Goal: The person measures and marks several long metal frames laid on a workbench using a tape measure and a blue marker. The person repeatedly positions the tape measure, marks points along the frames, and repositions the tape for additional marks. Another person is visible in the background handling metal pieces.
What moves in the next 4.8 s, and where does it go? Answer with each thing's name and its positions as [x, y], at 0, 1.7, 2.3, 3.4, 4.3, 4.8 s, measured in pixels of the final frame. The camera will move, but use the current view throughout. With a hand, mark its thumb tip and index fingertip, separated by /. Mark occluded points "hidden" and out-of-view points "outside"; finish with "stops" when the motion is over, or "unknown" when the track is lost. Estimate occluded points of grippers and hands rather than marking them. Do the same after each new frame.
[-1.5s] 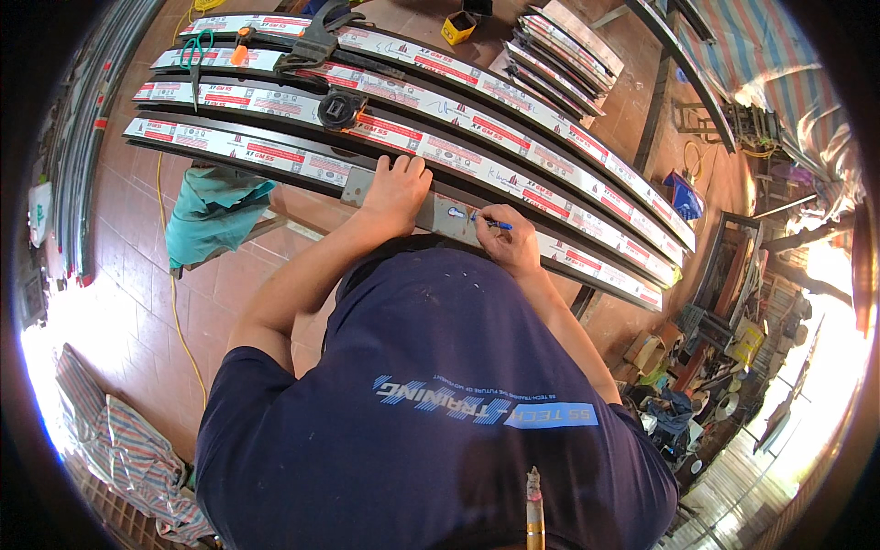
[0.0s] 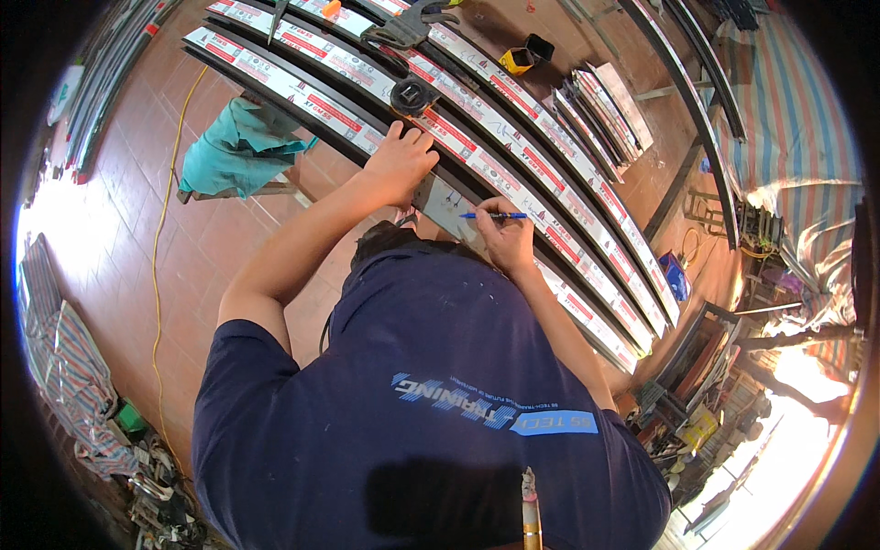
blue marker pen: [495, 216] [475, 204] [470, 199] [534, 264] [517, 284] [559, 304]
grey slotted metal marking template: [443, 205] [440, 206] [439, 200] [451, 218] [439, 246] [442, 235]
long black metal profile with white and red film: [419, 184] [419, 184] [419, 184] [439, 210] [427, 242] [434, 233]
left hand: [400, 201]/[424, 165] [402, 206]/[422, 171] [402, 206]/[423, 166] [391, 196]/[418, 159] [374, 230]/[386, 201] [394, 215]/[392, 208]
right hand: [475, 214]/[476, 213] [459, 202]/[461, 199] [453, 198]/[456, 193] [493, 282]/[528, 253] [496, 300]/[511, 278] [545, 279]/[542, 273]

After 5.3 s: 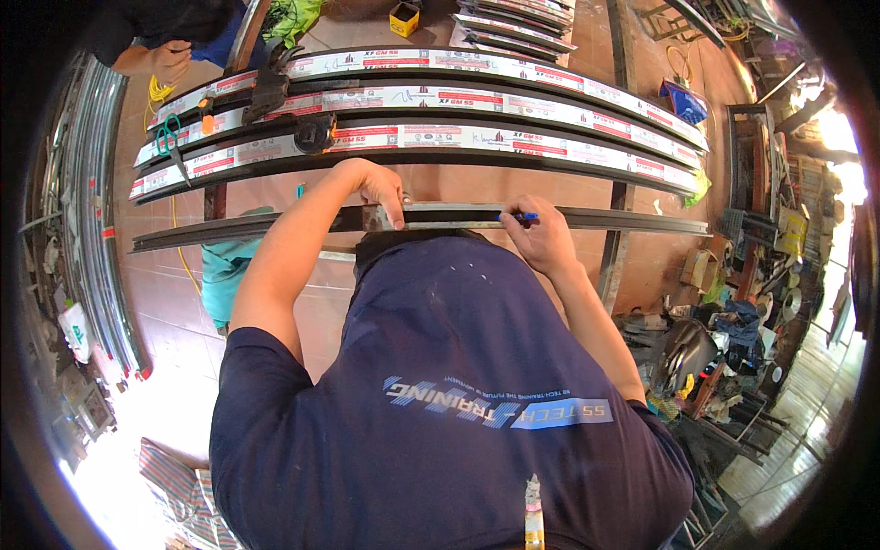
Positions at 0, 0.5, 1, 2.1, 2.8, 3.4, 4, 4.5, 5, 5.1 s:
blue marker pen: [523, 217] [514, 209] [525, 206] [421, 211] [511, 188] [534, 206] [531, 174] [522, 185] stops
grey slotted metal marking template: [444, 216] [445, 213] [442, 213] [424, 215] [441, 212] [444, 216] [445, 191] [443, 212] stops
long black metal profile with white and red film: [433, 217] [433, 214] [427, 214] [415, 212] [425, 215] [433, 219] [431, 198] [428, 215] stops
left hand: [393, 229]/[389, 222] [400, 228]/[389, 219] [401, 227]/[389, 219] [390, 228]/[390, 221] [384, 225]/[398, 184] [389, 238]/[399, 205] [381, 210]/[392, 174] [373, 233]/[388, 189] stops
right hand: [504, 218]/[511, 214] [498, 213]/[505, 212] [504, 205]/[508, 204] [414, 220]/[410, 211] [485, 192]/[485, 183] [512, 232]/[517, 210] [512, 197]/[518, 183] [508, 207]/[512, 195] [504, 241]/[507, 188] [504, 240]/[506, 187]

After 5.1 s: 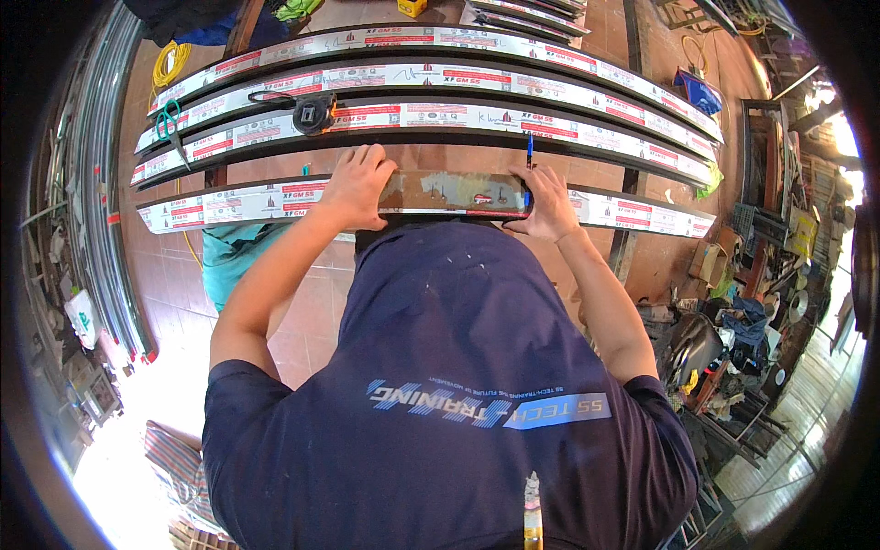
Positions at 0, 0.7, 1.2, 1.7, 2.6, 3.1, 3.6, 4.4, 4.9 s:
blue marker pen: [529, 168] [544, 177] [508, 205] [508, 206] [508, 206] [512, 193] stops
left hand: [382, 216]/[393, 169] [445, 211]/[456, 168] stops
right hand: [511, 224]/[514, 169] [513, 204]/[525, 169] [502, 205]/[502, 198] [501, 205]/[500, 199] [502, 207]/[504, 201] [502, 191]/[507, 190] stops

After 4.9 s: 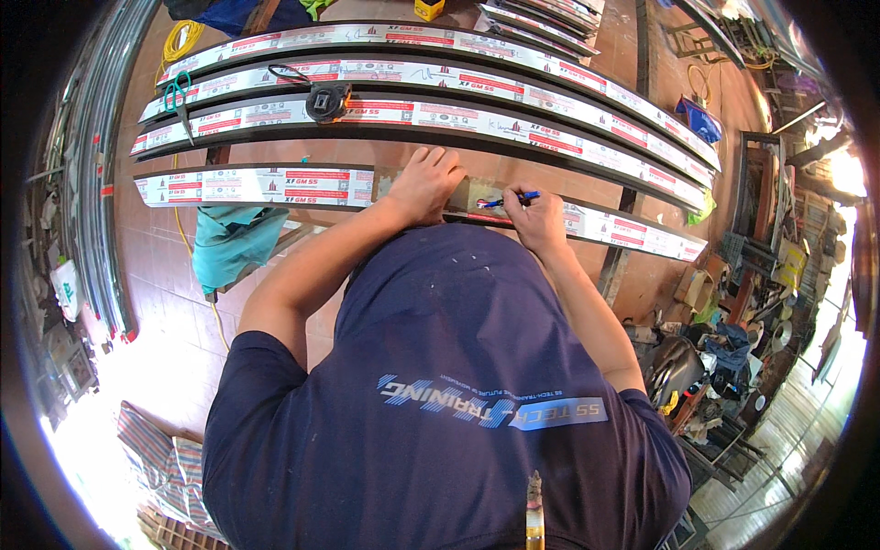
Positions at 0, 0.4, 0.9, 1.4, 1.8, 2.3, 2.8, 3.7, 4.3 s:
blue marker pen: [513, 199] [508, 194] [507, 204] [513, 200] [534, 196] [530, 208] [525, 207] [510, 186] [510, 184]
left hand: [445, 213]/[461, 176] [445, 211]/[461, 176] [443, 213]/[461, 175] [441, 216]/[461, 174] [443, 216]/[460, 175] [443, 215]/[460, 174] [446, 217]/[460, 174] [445, 206]/[459, 174] [410, 211]/[419, 166]
right hand: [506, 193]/[508, 194] [500, 188]/[503, 192] [500, 201]/[503, 196] [505, 195]/[507, 195] [526, 185]/[527, 190] [523, 200]/[525, 201] [515, 201]/[518, 199] [487, 221]/[498, 181] [490, 229]/[498, 182]

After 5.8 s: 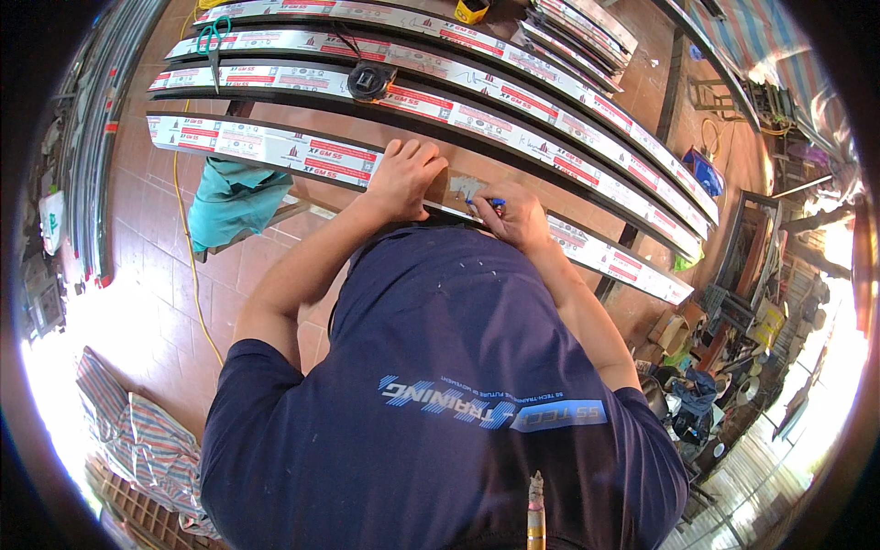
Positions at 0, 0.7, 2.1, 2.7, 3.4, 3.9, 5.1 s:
blue marker pen: [487, 202] [481, 199] [507, 195] [504, 188] [539, 194] [566, 229] [570, 242]
grey slotted metal marking template: [454, 190] [452, 188] [456, 196] [448, 198] [481, 197] [493, 209] [526, 198]
long black metal profile with white and red film: [435, 186] [435, 186] [440, 195] [431, 198] [426, 203] [435, 191] [432, 186]
long black metal profile with white and red film: [454, 113] [454, 113] [454, 113] [454, 113] [454, 113] [454, 113] [469, 128]
left hand: [423, 211]/[441, 167] [423, 210]/[442, 167] [401, 207]/[394, 161] [390, 209]/[394, 161] [383, 208]/[398, 153] [399, 190]/[411, 160] [460, 159]/[472, 107]
right hand: [474, 201]/[477, 198] [468, 199]/[469, 192] [493, 224]/[507, 198] [486, 215]/[501, 194] [524, 227]/[543, 196] [553, 245]/[574, 214] [547, 251]/[571, 233]

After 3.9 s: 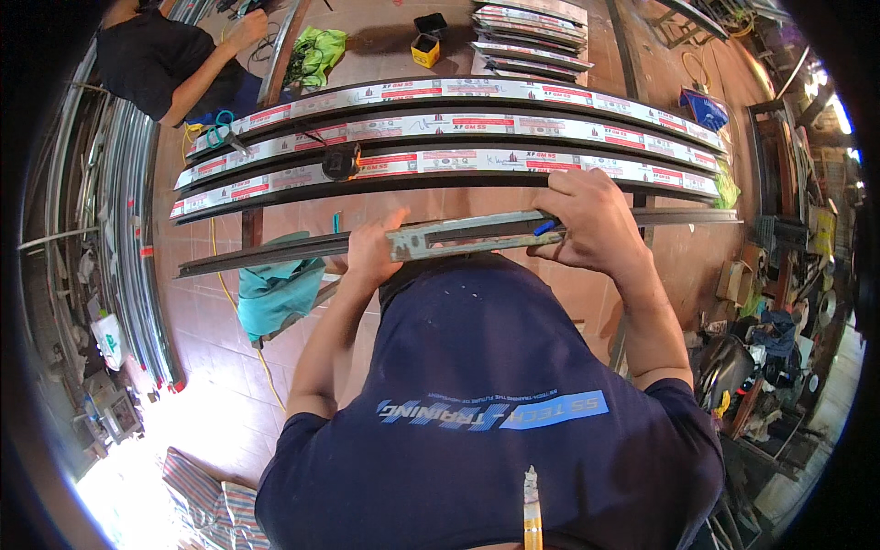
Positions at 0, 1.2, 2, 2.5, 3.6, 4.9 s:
blue marker pen: [545, 227] [571, 236] [574, 209] [565, 205] [535, 193] hidden
grey slotted metal marking template: [470, 235] [514, 211] [509, 186] [499, 189] [488, 170] [501, 166]
long black metal profile with white and red film: [445, 162] [454, 165] [414, 178] [448, 179] [460, 180] [442, 180]
left hand: [406, 244]/[406, 215] [447, 198]/[437, 149] [446, 187]/[442, 150] [429, 178]/[427, 160] [410, 172]/[415, 150] [449, 201]/[443, 165]
right hand: [540, 247]/[546, 211] [552, 253]/[568, 227] [551, 220]/[564, 194] [552, 208]/[553, 178] [531, 193]/[530, 166] [544, 190]/[556, 149]

